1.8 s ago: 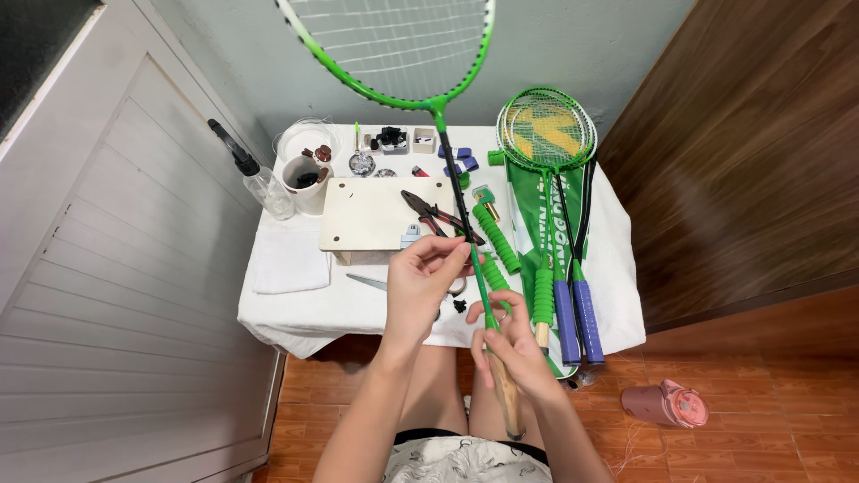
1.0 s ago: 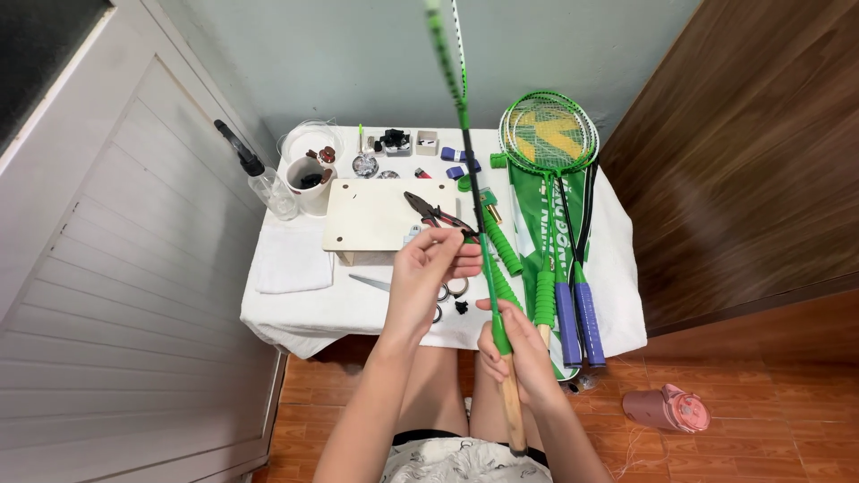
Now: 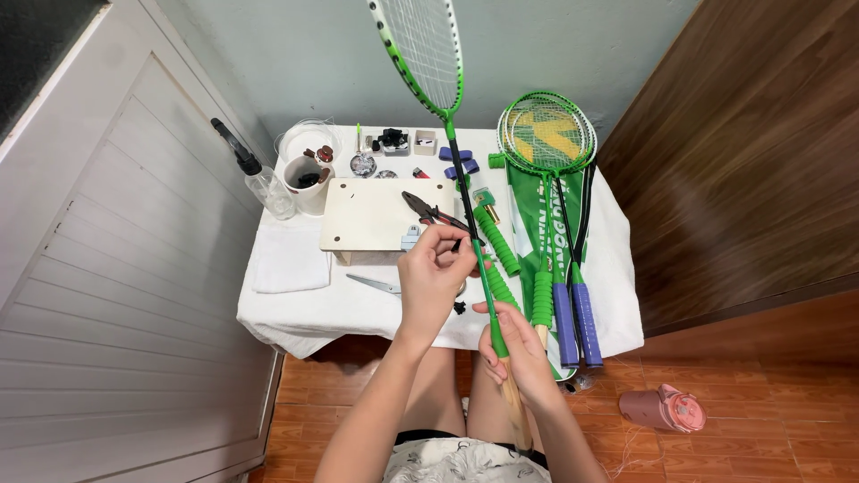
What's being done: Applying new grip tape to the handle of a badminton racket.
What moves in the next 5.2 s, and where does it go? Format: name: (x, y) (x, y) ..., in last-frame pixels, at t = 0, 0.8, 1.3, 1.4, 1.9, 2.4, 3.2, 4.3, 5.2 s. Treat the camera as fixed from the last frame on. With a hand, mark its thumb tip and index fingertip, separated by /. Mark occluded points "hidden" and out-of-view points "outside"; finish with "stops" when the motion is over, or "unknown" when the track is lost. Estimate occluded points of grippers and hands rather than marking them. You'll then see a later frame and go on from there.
green badminton racket with bare wooden handle: (464, 190) (490, 188) (478, 190) (477, 189) (460, 189) (460, 192) (446, 191) (470, 193) (463, 198)
strip of black tape: (472, 240) (484, 243) (485, 241) (484, 243) (468, 237) (466, 233) (453, 237) (482, 254) (469, 247)
left hand: (469, 245)/(465, 240) (469, 250)/(479, 230) (474, 245)/(474, 241) (473, 245)/(473, 238) (461, 242)/(467, 235) (455, 233)/(462, 230) (457, 241)/(465, 236) (478, 263)/(480, 247) (462, 255)/(460, 242)
right hand: (505, 316)/(476, 311) (522, 313)/(495, 317) (515, 317)/(491, 324) (519, 317)/(490, 325) (489, 323)/(483, 301) (501, 314)/(471, 303) (487, 329)/(464, 317) (504, 313)/(474, 309) (505, 318)/(473, 317)

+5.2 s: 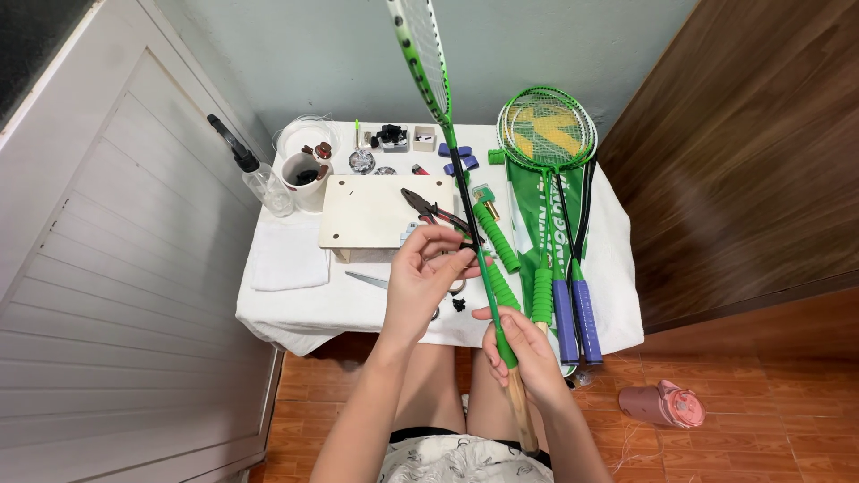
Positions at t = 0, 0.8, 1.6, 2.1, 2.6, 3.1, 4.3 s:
green badminton racket with bare wooden handle: (464, 196) (453, 193) (464, 186) (441, 194) (449, 192) (451, 190) (453, 216)
strip of black tape: (471, 246) (461, 235) (465, 214) (444, 218) (456, 221) (456, 209) (458, 254)
left hand: (464, 254)/(461, 241) (457, 238)/(459, 239) (470, 239)/(460, 212) (443, 231)/(440, 220) (457, 224)/(449, 221) (453, 213)/(448, 206) (454, 256)/(449, 256)
right hand: (507, 317)/(474, 316) (488, 330)/(482, 293) (476, 274)/(470, 250) (462, 282)/(462, 258) (469, 279)/(470, 253) (473, 267)/(468, 248) (466, 313)/(464, 288)

